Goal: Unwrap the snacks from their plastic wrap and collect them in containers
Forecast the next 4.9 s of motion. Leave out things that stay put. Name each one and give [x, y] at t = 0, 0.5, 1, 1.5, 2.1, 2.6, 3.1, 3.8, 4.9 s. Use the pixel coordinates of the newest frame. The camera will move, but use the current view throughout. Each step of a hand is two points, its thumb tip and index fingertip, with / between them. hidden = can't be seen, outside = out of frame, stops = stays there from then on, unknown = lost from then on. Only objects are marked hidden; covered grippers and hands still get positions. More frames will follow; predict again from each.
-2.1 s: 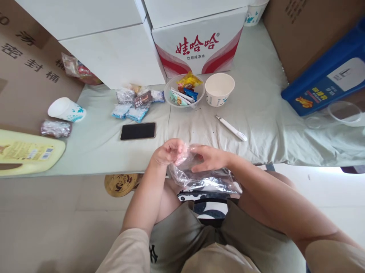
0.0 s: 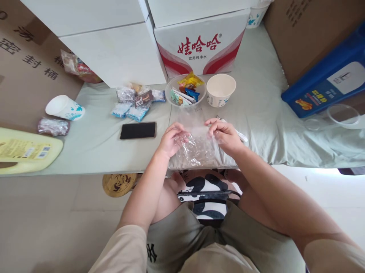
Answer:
empty clear plastic wrap: [195, 140] [198, 143] [199, 138] [197, 132] [195, 133] [197, 138] [198, 133] [199, 133] [201, 124]
left hand: [183, 130]/[180, 130] [188, 132]/[184, 136] [190, 136]/[185, 125] [190, 137]/[188, 127] [185, 132]/[183, 128] [183, 128]/[180, 132] [189, 135]/[185, 130] [200, 139]/[198, 134] [204, 126]/[197, 124]
right hand: [210, 134]/[210, 137] [218, 122]/[212, 120] [207, 127]/[212, 116] [203, 131]/[204, 129] [206, 127]/[206, 125] [216, 118]/[208, 132] [205, 133]/[207, 124] [201, 139]/[201, 136] [206, 124]/[204, 122]

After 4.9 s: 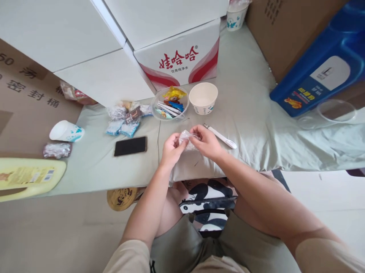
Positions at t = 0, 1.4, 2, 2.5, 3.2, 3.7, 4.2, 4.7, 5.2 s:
bunch of blue snack packets: [130, 128] hidden hidden [121, 126] [128, 119] [188, 139] [184, 139] [187, 138] [187, 147]
clear plastic wrap of blue snacks: [130, 127] hidden hidden [118, 124] [128, 117] [194, 134] [187, 136] [190, 134] [188, 140]
left hand: [189, 139]/[183, 136] [192, 83]/[197, 83] [138, 133]/[132, 125] [110, 125]/[107, 117] [130, 126]/[130, 117] [182, 143]/[182, 143] [182, 143]/[184, 136] [178, 145]/[184, 136] [188, 143]/[180, 136]
right hand: [189, 137]/[189, 135] [188, 155]/[181, 155] [186, 156]/[182, 157] [189, 156]/[184, 158] [189, 156]/[184, 158] [199, 139]/[188, 130] [191, 139]/[185, 127] [197, 127]/[190, 131] [189, 132]/[183, 138]

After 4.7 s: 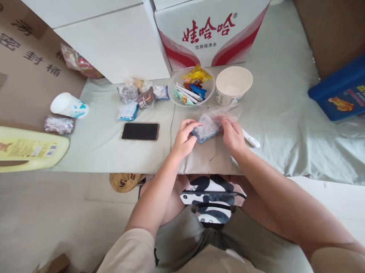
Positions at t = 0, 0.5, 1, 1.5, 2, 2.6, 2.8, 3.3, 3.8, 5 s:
bunch of blue snack packets: [206, 129] [205, 138] [201, 139] [200, 139] [199, 134] [197, 134] [197, 137] [191, 122] [193, 123] [196, 130]
clear plastic wrap of blue snacks: [210, 124] [207, 131] [200, 137] [201, 137] [198, 134] [197, 134] [197, 137] [192, 125] [195, 123] [197, 128]
white utility knife: [248, 137] [248, 137] [248, 137] [248, 137] [248, 137] [248, 137] [248, 137] [238, 128] [236, 128] [223, 122]
left hand: [193, 135]/[202, 126] [205, 134]/[198, 125] [199, 134]/[199, 123] [197, 137]/[202, 124] [195, 132]/[197, 124] [196, 131]/[196, 127] [194, 125]/[192, 131] [187, 127]/[189, 122] [190, 128]/[184, 114] [190, 132]/[190, 116]
right hand: [221, 117]/[209, 121] [213, 122]/[203, 128] [206, 139]/[196, 138] [209, 139]/[198, 137] [209, 139]/[195, 137] [203, 143]/[196, 139] [205, 142]/[196, 141] [230, 124]/[222, 125] [235, 129]/[234, 128] [223, 124]/[221, 118]

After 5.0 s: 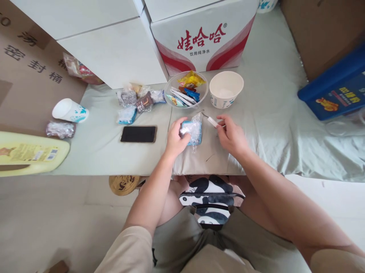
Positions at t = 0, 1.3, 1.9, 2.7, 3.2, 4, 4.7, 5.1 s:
bunch of blue snack packets: [192, 132] [203, 139] [201, 139] [203, 135] stops
clear plastic wrap of blue snacks: [193, 130] [201, 135] [199, 137] [202, 134] [201, 129] [202, 135] [199, 137] [199, 137]
white utility knife: [216, 124] [227, 125] [232, 126] stops
left hand: [186, 134]/[186, 119] [193, 133]/[190, 135] [188, 130]/[184, 129] [189, 132]/[191, 133] [177, 126]/[177, 130] [188, 131]/[188, 131] [189, 135]/[192, 134] [190, 135]/[192, 135]
right hand: [217, 126]/[215, 120] [228, 126]/[225, 124] [213, 139]/[204, 132] [222, 127]/[218, 128] [230, 123]/[227, 122] [220, 134]/[214, 136] [211, 137]/[206, 132] [211, 140]/[205, 132]

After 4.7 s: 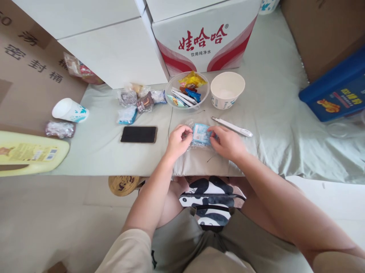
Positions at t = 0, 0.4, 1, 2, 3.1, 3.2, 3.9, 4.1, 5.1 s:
bunch of blue snack packets: [201, 135] [202, 135] [202, 136] [203, 134] [204, 128] stops
clear plastic wrap of blue snacks: [200, 137] [200, 138] [199, 141] [199, 142] [207, 138] [208, 137] [207, 139] [206, 139] [204, 141]
left hand: [189, 135]/[192, 134] [190, 136]/[192, 136] [192, 132]/[190, 130] [193, 137]/[196, 129] [185, 132]/[190, 124] [184, 132]/[190, 124] [195, 131]/[198, 127] [193, 132]/[198, 125] [191, 135]/[195, 128]
right hand: [212, 137]/[206, 132] [211, 140]/[206, 133] [211, 140]/[204, 131] [207, 141]/[205, 131] [218, 129]/[207, 123] [219, 128]/[208, 124] [214, 129]/[208, 125] [215, 127]/[208, 124] [216, 127]/[210, 127]

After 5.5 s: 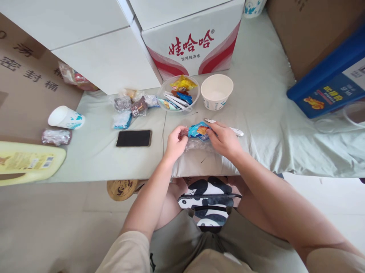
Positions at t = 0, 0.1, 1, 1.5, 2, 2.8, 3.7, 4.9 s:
bunch of blue snack packets: [198, 131] [199, 131] [209, 124] [200, 128] [201, 123] [165, 119] [223, 79] [158, 53]
clear plastic wrap of blue snacks: [196, 143] [196, 143] [205, 144] [211, 146] [211, 146] [187, 136] [187, 150] [183, 155]
left hand: [184, 137]/[189, 131] [184, 137]/[188, 131] [183, 137]/[188, 134] [209, 138]/[195, 122] [195, 125]/[191, 122] [178, 125]/[165, 117] [219, 89]/[218, 78] [163, 65]/[156, 52]
right hand: [207, 129]/[201, 128] [207, 128]/[201, 128] [218, 122]/[214, 127] [211, 126]/[205, 131] [210, 121]/[204, 127] [194, 134]/[189, 137] [194, 148]/[189, 149] [192, 149]/[188, 150]

